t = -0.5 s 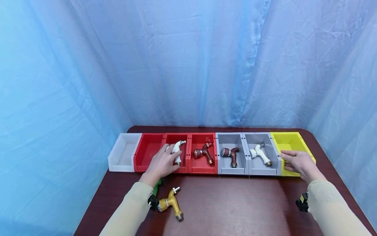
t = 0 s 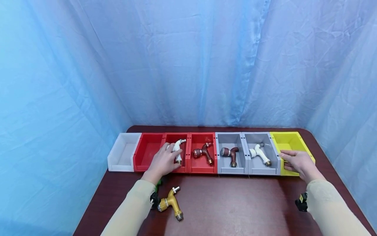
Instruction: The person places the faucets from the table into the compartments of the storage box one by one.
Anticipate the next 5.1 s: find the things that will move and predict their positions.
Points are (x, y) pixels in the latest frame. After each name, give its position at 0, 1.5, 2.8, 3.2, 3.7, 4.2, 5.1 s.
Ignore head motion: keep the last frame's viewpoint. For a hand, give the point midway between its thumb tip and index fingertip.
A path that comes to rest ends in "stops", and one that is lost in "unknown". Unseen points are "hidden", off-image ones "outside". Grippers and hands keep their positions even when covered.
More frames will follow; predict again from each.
left hand: (182, 158) (184, 157) (180, 167) (180, 176) (182, 194) (185, 206) (186, 205)

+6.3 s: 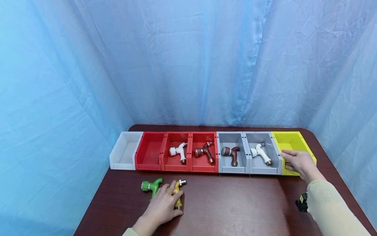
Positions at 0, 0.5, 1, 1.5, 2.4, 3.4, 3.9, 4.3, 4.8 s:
yellow faucet: (177, 195) (175, 192) (174, 186) (169, 177) (161, 163) (155, 154) (153, 153) (153, 151) (152, 149)
left hand: (184, 202) (181, 201) (181, 195) (176, 185) (167, 173) (161, 164) (160, 162) (159, 160) (158, 157)

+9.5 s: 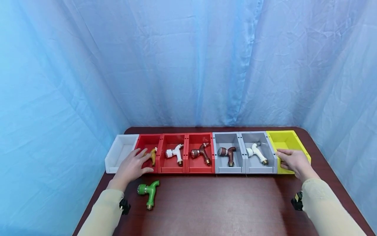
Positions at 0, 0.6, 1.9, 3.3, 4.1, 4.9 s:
green faucet: (150, 190) (150, 190) (150, 190) (151, 190) (153, 188) (148, 176)
left hand: (154, 162) (154, 173) (160, 198) (158, 201) (159, 198) (154, 187)

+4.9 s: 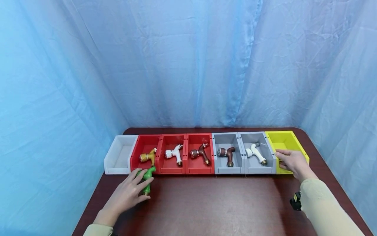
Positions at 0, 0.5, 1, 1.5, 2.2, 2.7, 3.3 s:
green faucet: (147, 177) (140, 169) (133, 161) (126, 156) (122, 150) stops
left hand: (153, 188) (147, 179) (140, 171) (133, 164) (130, 158) stops

